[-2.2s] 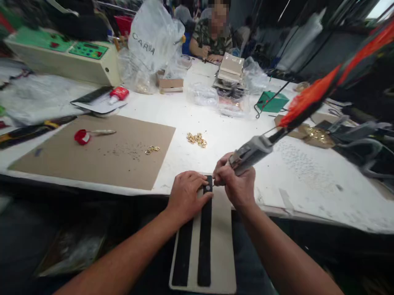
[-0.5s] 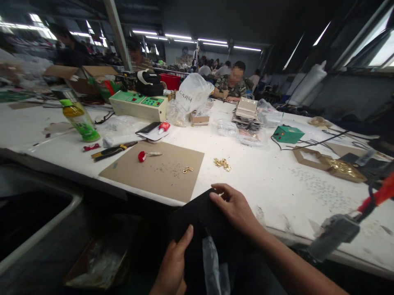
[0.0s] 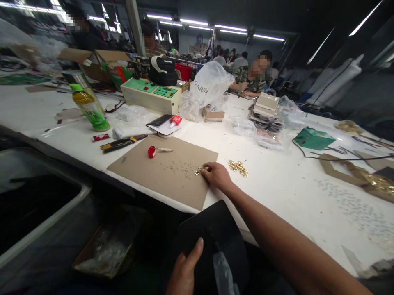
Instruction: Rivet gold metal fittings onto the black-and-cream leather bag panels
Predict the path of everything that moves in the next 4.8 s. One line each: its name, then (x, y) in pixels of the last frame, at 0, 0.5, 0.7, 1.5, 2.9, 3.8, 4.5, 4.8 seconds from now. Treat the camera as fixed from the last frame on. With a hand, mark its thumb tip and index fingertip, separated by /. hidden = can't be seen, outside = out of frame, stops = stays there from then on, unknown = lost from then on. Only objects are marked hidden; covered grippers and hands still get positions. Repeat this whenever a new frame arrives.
black-and-cream leather bag panel: (212, 248) (215, 252) (217, 256) (220, 267) outside outside outside outside
gold metal fitting: (201, 170) (208, 176) (211, 175) hidden (311, 290) outside outside hidden
left hand: (200, 236)/(198, 231) (204, 241)/(201, 233) (205, 245)/(202, 235) (207, 254)/(205, 243) outside/(289, 294) outside outside (301, 270)/(284, 246)
right hand: (202, 171)/(203, 169) (213, 178)/(207, 177) (213, 178)/(207, 174) (218, 176)/(215, 174) outside outside outside (313, 275)/(299, 266)

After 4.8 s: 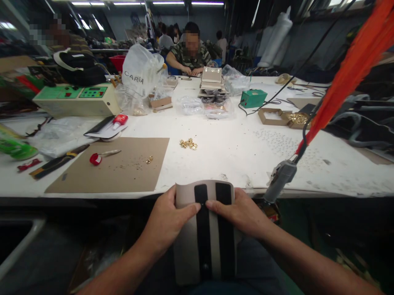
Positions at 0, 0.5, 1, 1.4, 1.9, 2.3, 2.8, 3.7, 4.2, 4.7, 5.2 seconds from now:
grey hanging electric screwdriver: (280, 180) (280, 180) (280, 180) (280, 180) (280, 180) (280, 180) (280, 180) (280, 180) (280, 180) (295, 176) (215, 145)
black-and-cream leather bag panel: (205, 232) (202, 220) (207, 204) (205, 190) (203, 187) (199, 208) (200, 224) (199, 225) (200, 223) (199, 225) (197, 223)
small silver washer: hidden hidden hidden hidden hidden hidden (199, 174) (200, 175) (200, 181) stops
left hand: (199, 204)/(195, 194) (195, 179)/(188, 163) (202, 182)/(201, 176) (200, 184)/(198, 175) (198, 184)/(197, 175) (200, 186)/(199, 178) stops
right hand: (208, 204)/(205, 202) (203, 181)/(205, 182) (212, 163)/(215, 162) (243, 131)/(247, 133) (242, 133)/(245, 135) (241, 138)/(239, 141) (203, 179)/(204, 184) (201, 180)/(202, 182) (245, 184)/(247, 183) (276, 180)/(283, 190) (198, 148)/(206, 157)

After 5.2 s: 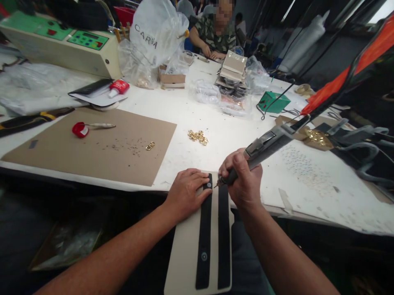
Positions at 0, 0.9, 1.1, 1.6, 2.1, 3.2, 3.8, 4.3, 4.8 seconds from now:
grey hanging electric screwdriver: (255, 153) (244, 151) (240, 153) (231, 150) (281, 193) (322, 213) stops
black-and-cream leather bag panel: (201, 236) (200, 236) (199, 235) (201, 238) (204, 235) (214, 247) (219, 255) (220, 258) (212, 238)
gold metal fitting: hidden hidden hidden hidden hidden (221, 207) (229, 218) (226, 213) (223, 209)
left hand: (209, 190)/(212, 180) (210, 190)/(212, 182) (209, 188)/(211, 182) (209, 188)/(212, 180) (209, 189)/(211, 182) (209, 218)/(208, 204) (214, 227)/(217, 211) (220, 230)/(220, 215) (212, 224)/(211, 208)
right hand: (234, 152)/(236, 164) (211, 161)/(217, 169) (209, 165)/(215, 170) (203, 166)/(210, 176) (269, 194)/(265, 195) outside (227, 224)/(226, 215) (228, 227)/(225, 214) (223, 225)/(224, 213)

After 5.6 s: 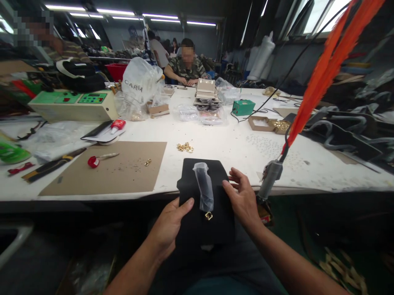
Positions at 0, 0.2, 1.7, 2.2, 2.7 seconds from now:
black-and-cream leather bag panel: (206, 202) (200, 197) (201, 187) (281, 56) hidden
gold metal fitting: (209, 216) (210, 207) (208, 196) hidden hidden
right hand: (226, 181)/(230, 171) (215, 210)/(218, 206) (216, 176)/(208, 175) (259, 75)/(253, 73) (195, 124)/(193, 125)

